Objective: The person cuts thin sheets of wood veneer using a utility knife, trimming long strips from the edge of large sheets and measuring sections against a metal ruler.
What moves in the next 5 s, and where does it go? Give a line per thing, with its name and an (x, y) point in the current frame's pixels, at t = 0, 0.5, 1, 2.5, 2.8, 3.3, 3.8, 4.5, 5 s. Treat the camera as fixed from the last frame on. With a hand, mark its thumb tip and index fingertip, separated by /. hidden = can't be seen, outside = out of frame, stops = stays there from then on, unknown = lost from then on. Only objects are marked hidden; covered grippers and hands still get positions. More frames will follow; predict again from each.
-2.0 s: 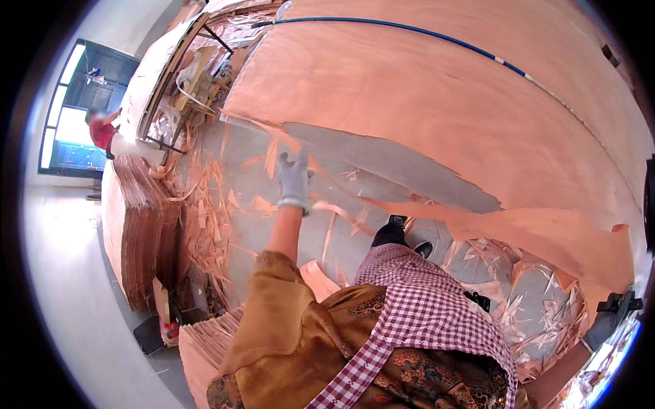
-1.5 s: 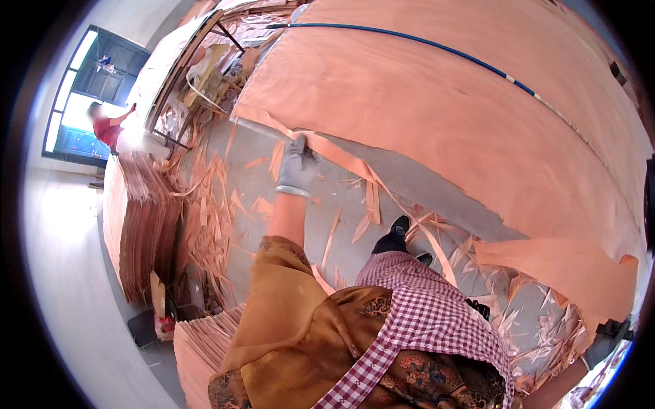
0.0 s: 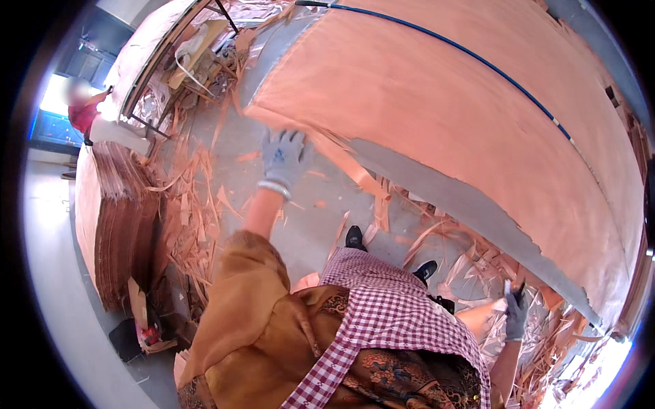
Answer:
black utility knife: (520, 293) (413, 171) (354, 174) (312, 131) (312, 94) (300, 114) (294, 114) (396, 191) (369, 194)
left hand: (307, 148)/(304, 132) (338, 187)/(341, 186) (325, 181)/(330, 182) (258, 105)/(256, 112) (254, 103)/(256, 119) (264, 116)/(267, 121) (267, 115)/(269, 117) (276, 218)/(277, 214) (288, 198)/(291, 195)
right hand: (511, 295)/(513, 291) (403, 190)/(400, 179) (348, 191)/(346, 187) (319, 143)/(317, 136) (311, 105)/(312, 108) (303, 121)/(309, 125) (303, 120)/(313, 117) (391, 200)/(395, 183) (367, 210)/(370, 203)

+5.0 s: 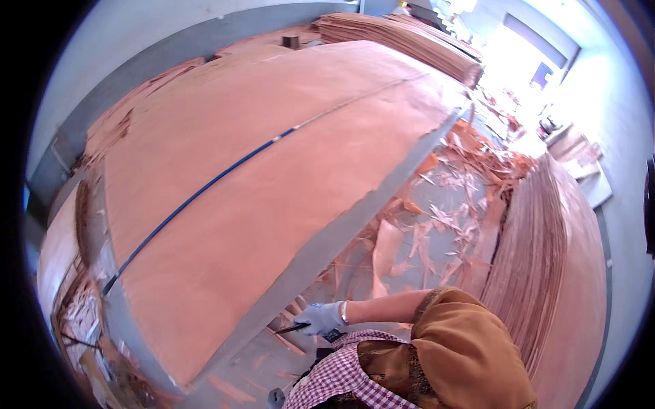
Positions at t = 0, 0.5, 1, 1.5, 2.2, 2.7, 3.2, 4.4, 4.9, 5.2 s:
black utility knife: (293, 328) (197, 291) (216, 289) (154, 264) (105, 259) (103, 209) (109, 191) (141, 181) (184, 192) (171, 175)
straight veneer scrap strip: hidden hidden hidden hidden hidden hidden (131, 127) (131, 127) (170, 154) (162, 130)
left hand: (281, 388)/(278, 386) outside outside outside (91, 298)/(92, 297) (89, 281)/(92, 283) (88, 233)/(89, 235) (127, 178)/(129, 180) (135, 183)/(139, 185) (136, 184)/(139, 186)
right hand: (305, 334)/(300, 329) (201, 304)/(208, 296) (214, 297)/(228, 294) (155, 277)/(156, 275) (103, 266)/(105, 265) (101, 213)/(103, 213) (106, 194)/(108, 194) (137, 181)/(139, 182) (176, 194)/(177, 195) (166, 175)/(168, 176)

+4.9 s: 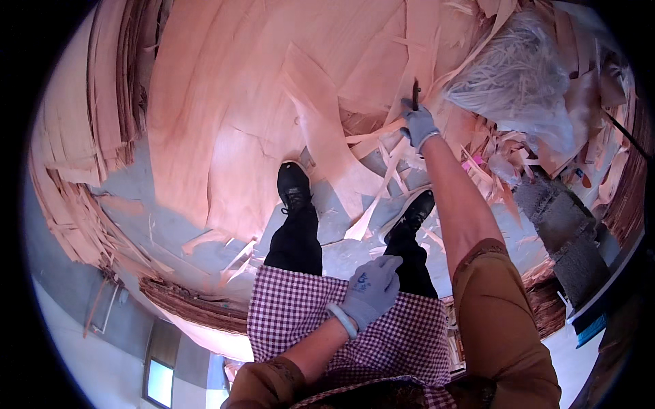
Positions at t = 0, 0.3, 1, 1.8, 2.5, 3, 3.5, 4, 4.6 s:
black utility knife: (416, 95) (383, 102) (347, 133) (315, 161) (308, 131) (303, 109) (168, 59) (390, 102) (374, 89)
straight veneer scrap strip: (420, 56) outside (479, 244) hidden hidden hidden hidden hidden hidden
curved tapered veneer scrap: (325, 128) (325, 128) (325, 128) (302, 125) (448, 310) hidden hidden hidden hidden
broad split veneer sheet: (261, 92) (261, 92) (261, 92) (261, 92) (261, 92) (249, 96) (203, 47) (228, 81) (228, 81)
left hand: (387, 277)/(392, 260) (386, 270)/(387, 255) (393, 271)/(394, 256) (395, 283)/(395, 271) (402, 281)/(402, 266) (405, 292)/(405, 279) (411, 307)/(412, 296) (416, 290)/(415, 275) (417, 292)/(416, 275)
right hand: (390, 114)/(388, 112) (364, 117)/(366, 113) (478, 261)/(479, 252) (326, 166)/(324, 163) (470, 287)/(473, 286) (299, 121)/(299, 123) (163, 91)/(160, 91) (400, 117)/(393, 98) (367, 102)/(377, 96)

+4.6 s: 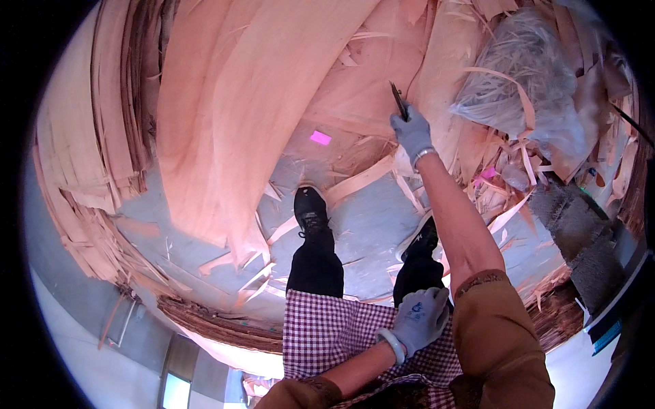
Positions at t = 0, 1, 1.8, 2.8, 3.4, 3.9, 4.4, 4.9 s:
black utility knife: (399, 102) (443, 56) (343, 92) (344, 133) (529, 127) (482, 216) (471, 353) (434, 381)
long veneer sheet with a dark knot: (363, 82) (351, 60) (361, 70) (374, 63) (423, 42) (547, 113) (504, 295) (445, 383)
left hand: (443, 313)/(443, 296) (443, 307)/(443, 290) (442, 308)/(440, 295) (435, 287)/(433, 271) (389, 122)/(388, 132) (432, 242)/(437, 239) (353, 362)/(368, 353) outside/(268, 399)
right hand: (392, 116)/(402, 110) (417, 67)/(413, 72) (349, 109)/(340, 97) (372, 129)/(368, 124) (476, 157)/(468, 122) (463, 212)/(457, 194) (443, 367)/(446, 359) (411, 389)/(414, 383)

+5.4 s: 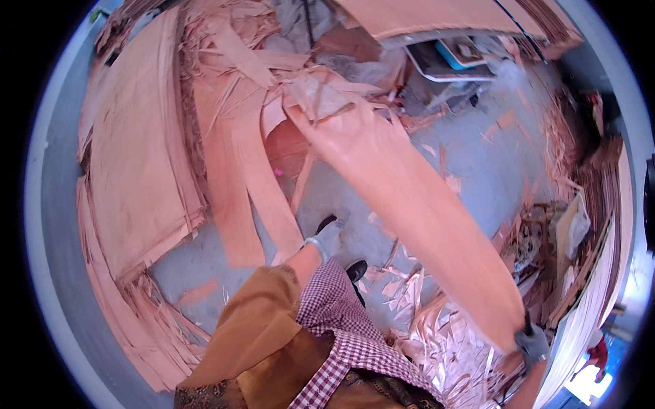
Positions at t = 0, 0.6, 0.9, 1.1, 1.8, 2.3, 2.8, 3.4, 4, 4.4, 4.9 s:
black utility knife: (527, 322) (524, 324) (522, 326) (559, 313) (631, 210) hidden hidden hidden hidden hidden hidden
long veneer sheet with a dark knot: (409, 194) (459, 217) (458, 163) (487, 173) (557, 153) (607, 159) (609, 105) (590, 41) hidden hidden outside
left hand: (341, 218)/(350, 226) (480, 256)/(480, 254) (533, 264)/(533, 268) (555, 263)/(553, 270) (445, 130)/(430, 144) (557, 124)/(558, 109) (576, 82)/(575, 77) (571, 30)/(569, 27) (583, 27)/(581, 25) (576, 23)/(574, 20) (555, 2)/(552, 0)
right hand: (518, 336)/(520, 335) (507, 405)/(529, 391) (521, 323)/(549, 315) (554, 307)/(570, 298) (636, 218)/(636, 205) unknown

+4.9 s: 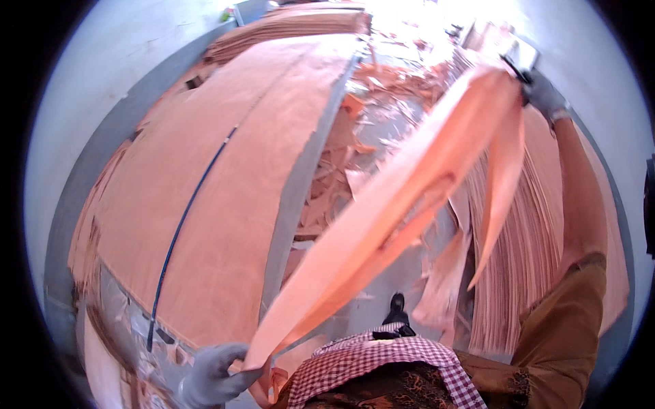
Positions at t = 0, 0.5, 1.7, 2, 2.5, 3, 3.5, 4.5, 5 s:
black utility knife: (515, 70) (517, 38) (346, 155) (348, 112) (338, 74) (337, 79) (333, 68) (318, 73) (329, 67)
long veneer sheet with a dark knot: (384, 220) (436, 116) (266, 135) (275, 124) (300, 114) (309, 121) (306, 113) (306, 107) (310, 132)
thin veneer sliver: hidden hidden hidden hidden hidden (321, 167) (325, 163) (301, 163) (309, 186)
left hand: (260, 367)/(259, 355) (381, 146)/(378, 150) (193, 133)/(184, 126) (162, 155)/(159, 156) (306, 138)/(302, 144) (317, 138)/(311, 139) (287, 139)/(286, 141) (296, 153)/(288, 154) (253, 176)/(252, 184)
right hand: (526, 82)/(521, 82) (512, 46)/(509, 46) (351, 156)/(343, 158) (352, 118)/(347, 121) (343, 71)/(341, 75) (345, 76)/(342, 79) (340, 64)/(338, 68) (324, 68)/(323, 72) (337, 65)/(329, 69)

